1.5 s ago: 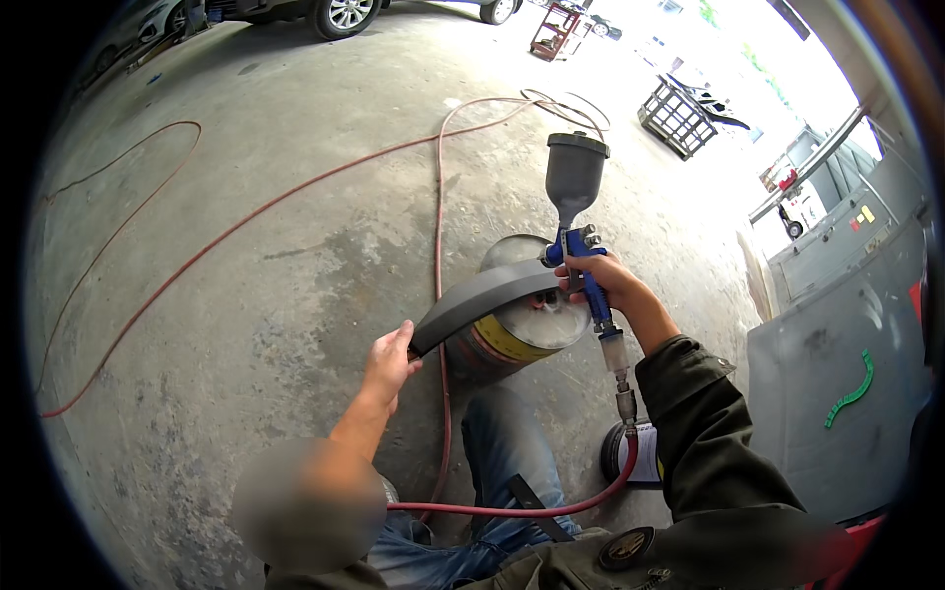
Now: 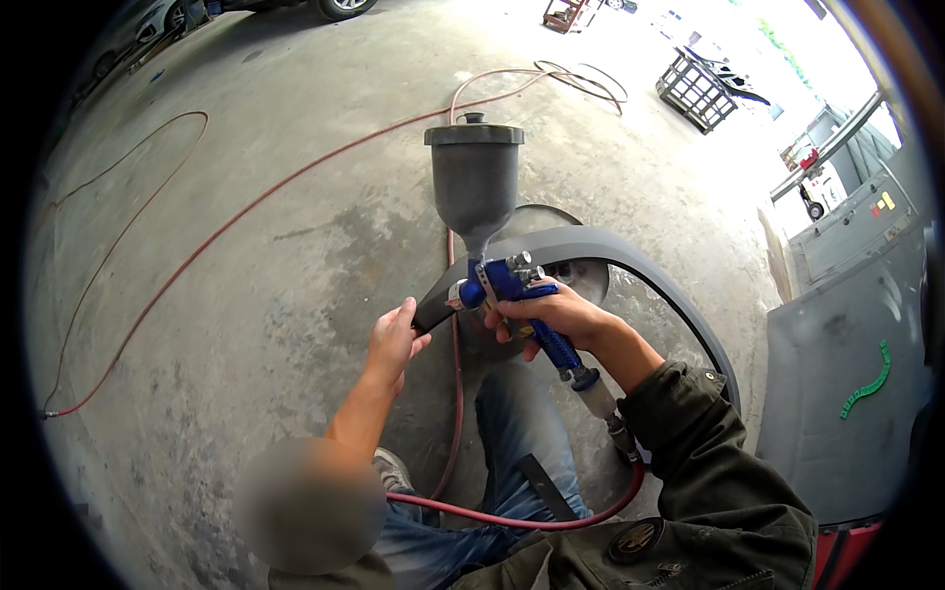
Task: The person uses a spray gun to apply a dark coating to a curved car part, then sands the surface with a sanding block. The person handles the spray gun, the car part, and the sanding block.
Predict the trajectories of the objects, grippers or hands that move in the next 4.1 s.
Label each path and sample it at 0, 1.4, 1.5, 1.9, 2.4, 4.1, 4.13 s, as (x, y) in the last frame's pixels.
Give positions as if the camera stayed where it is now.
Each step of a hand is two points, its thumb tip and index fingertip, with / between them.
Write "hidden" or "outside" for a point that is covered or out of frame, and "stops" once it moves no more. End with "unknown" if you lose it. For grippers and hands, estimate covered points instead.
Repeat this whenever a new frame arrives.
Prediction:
blue spray gun with gray cup: (490, 274) (543, 256) (546, 255) (570, 251) (583, 251) (523, 272) (518, 271)
curved dark gray fender trim: (594, 243) (581, 244) (587, 244) (596, 246) (606, 247) (619, 246) (619, 246)
left hand: (411, 299)/(421, 310) (437, 326)/(414, 295) (437, 325)/(414, 294) (436, 326)/(415, 298) (426, 338)/(407, 294) (564, 399)/(565, 398) (562, 399)/(562, 398)
right hand: (498, 307)/(487, 307) (547, 272)/(536, 283) (553, 268)/(541, 282) (573, 262)/(562, 276) (581, 265)/(570, 274) (534, 297)/(509, 300) (530, 297)/(506, 300)

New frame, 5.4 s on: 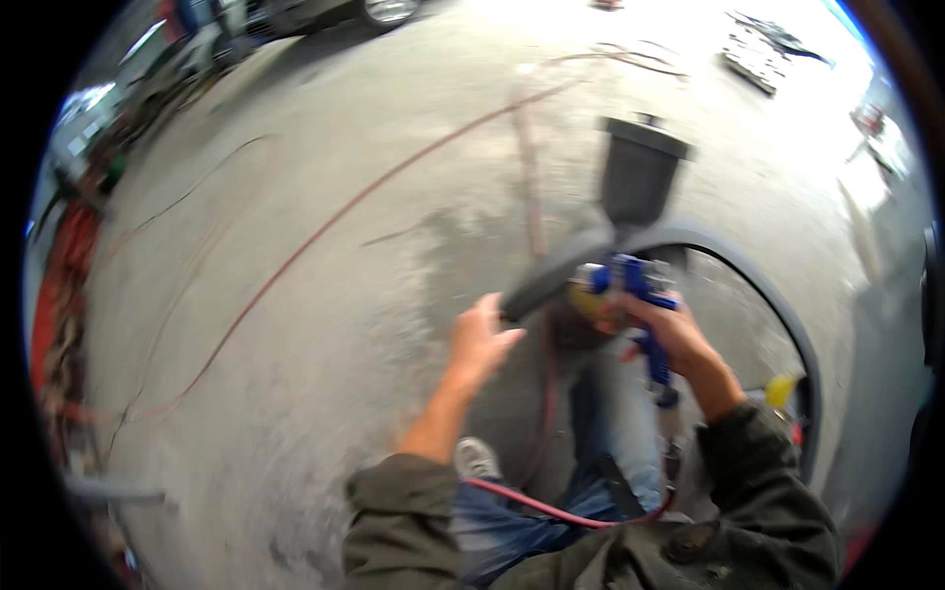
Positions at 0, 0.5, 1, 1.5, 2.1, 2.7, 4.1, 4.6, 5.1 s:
blue spray gun with gray cup: (628, 268) (633, 258) (648, 260) (679, 249) (581, 293) (646, 235) (603, 256) (562, 290) (640, 253)
curved dark gray fender trim: (682, 235) (682, 208) (690, 216) (717, 258) (733, 260) (743, 271) (681, 246) (680, 243) (685, 249)
left hand: (516, 334)/(492, 294) (563, 304)/(540, 269) (565, 300)/(543, 272) (512, 313)/(510, 301) (490, 295)/(504, 303) (491, 298)/(504, 304) (504, 301)/(513, 312) stops
right hand: (621, 295)/(610, 295) (642, 294)/(629, 297) (648, 300)/(635, 303) (673, 265)/(665, 272) (581, 327)/(573, 329) (637, 249)/(628, 256) (599, 279)/(595, 283) (566, 321)/(556, 319) (637, 273)/(630, 276)

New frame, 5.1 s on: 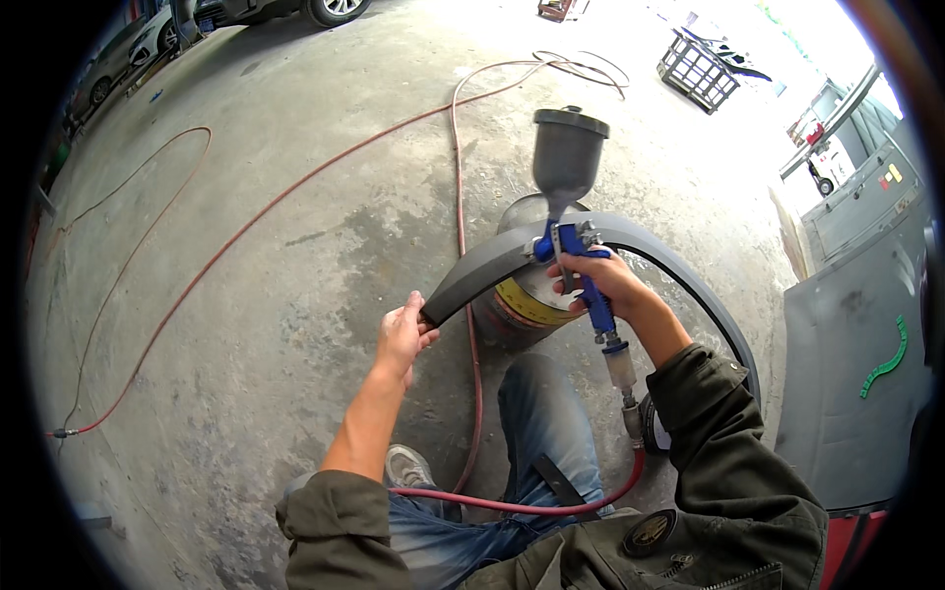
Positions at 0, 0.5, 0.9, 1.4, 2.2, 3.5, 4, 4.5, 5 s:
blue spray gun with gray cup: (564, 236) (577, 242) (506, 287) (477, 301) (504, 271) (584, 227) (566, 222) (555, 224) (464, 309)
curved dark gray fender trim: (613, 229) (617, 229) (609, 225) (611, 222) (617, 219) (629, 241) (617, 245) (613, 239) (684, 266)
left hand: (416, 292)/(427, 305) (418, 294)/(432, 307) (417, 293)/(434, 307) (416, 290)/(435, 306) (416, 286)/(433, 299) (413, 294)/(426, 302) (419, 304)/(431, 312) (420, 305)/(432, 315) (394, 302)/(410, 310)
right hand: (563, 256)/(554, 261) (574, 260)/(566, 266) (515, 316)/(504, 316) (487, 344)/(478, 331) (511, 303)/(505, 308) (575, 244)/(569, 249) (560, 240)/(555, 247) (550, 246)/(544, 252) (478, 348)/(464, 334)

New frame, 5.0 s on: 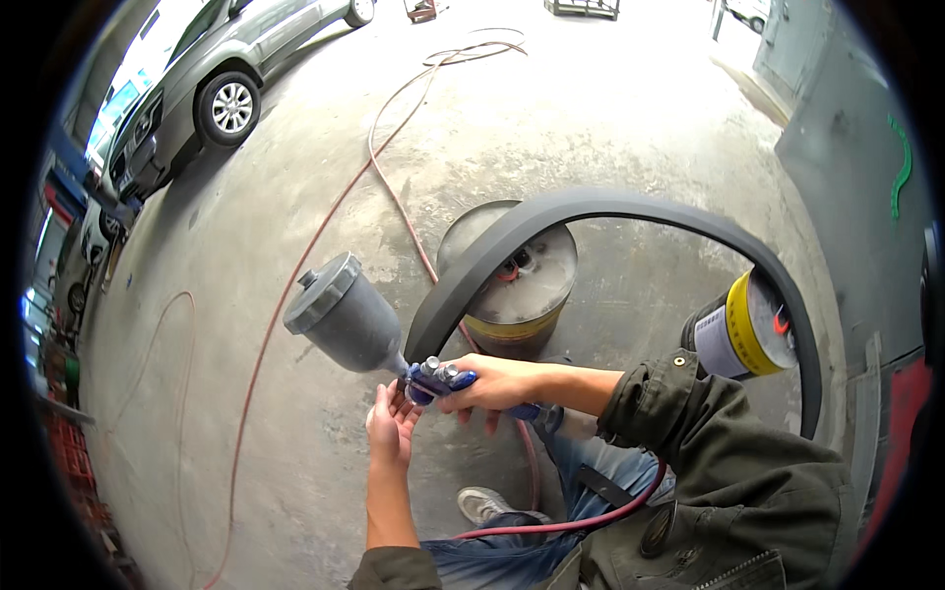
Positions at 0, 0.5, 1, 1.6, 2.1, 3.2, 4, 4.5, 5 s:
blue spray gun with gray cup: (416, 376) (511, 271) (533, 277) (548, 297) (555, 273) (538, 294) (541, 319) (561, 314) (568, 309)
curved dark gray fender trim: (635, 204) (636, 208) (625, 207) (612, 204) (505, 232) (506, 224) (502, 230) (519, 221) (526, 216)
left hand: (378, 384)/(400, 381) (368, 395)/(392, 387) (378, 392)/(394, 388) (418, 394)/(401, 383) (426, 393)/(411, 391) (427, 383)/(405, 377) stops
right hand: (442, 406)/(432, 395) (512, 304)/(508, 301) (539, 311)/(532, 315) (554, 328)/(544, 327) (565, 310)/(557, 306) (543, 342)/(537, 329) (549, 364)/(542, 357) (567, 356)/(559, 349) (573, 352)/(565, 345)

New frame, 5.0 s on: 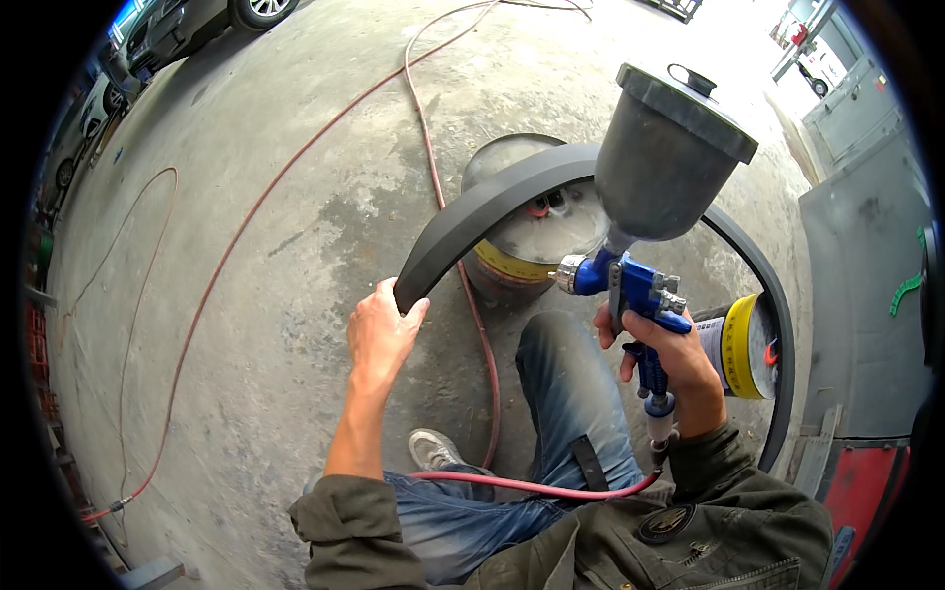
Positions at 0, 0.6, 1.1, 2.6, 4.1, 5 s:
blue spray gun with gray cup: (626, 268) (635, 266) (624, 268) (614, 273) (640, 249) (652, 251)
left hand: (423, 303)/(395, 282) (422, 306)/(395, 286) (420, 304)/(395, 283) (417, 304)/(388, 274) (414, 298)/(388, 263) (432, 293)/(418, 247)
right hand: (623, 317)/(608, 306) (631, 314)/(617, 299) (623, 314)/(608, 306) (614, 323)/(600, 312) (642, 294)/(624, 285) (651, 295)/(637, 281)

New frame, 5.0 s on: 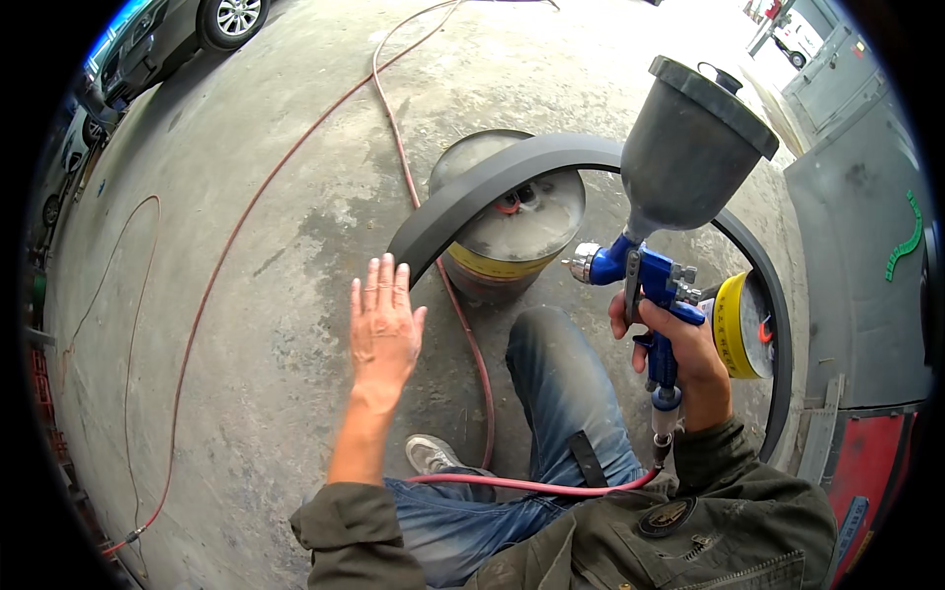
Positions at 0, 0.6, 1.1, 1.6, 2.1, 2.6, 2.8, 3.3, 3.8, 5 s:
blue spray gun with gray cup: (641, 258) (629, 259) (647, 282) (636, 283) (621, 264) (636, 263) (626, 248) (572, 262) (550, 231) (466, 293)
curved dark gray fender trim: (602, 152) (602, 152) (602, 152) (602, 152) (602, 152) (602, 152) (602, 152) (500, 183) (494, 166) (511, 170)
left hand: (418, 310)/(399, 265) (423, 353)/(404, 303) (544, 215)/(521, 175) (506, 227)/(483, 189) (428, 319)/(393, 287) (465, 251)/(440, 217) (436, 316)/(410, 275) (411, 313)/(398, 292) (422, 297)/(424, 285) (399, 337)/(401, 323)
right hand: (642, 306)/(626, 289) (631, 301)/(611, 292) (639, 321)/(625, 315) (632, 322)/(617, 316) (625, 308)/(604, 298) (633, 309)/(615, 300) (625, 294)/(610, 279) (574, 313)/(561, 296) (555, 290)/(551, 278) (485, 340)/(477, 327)

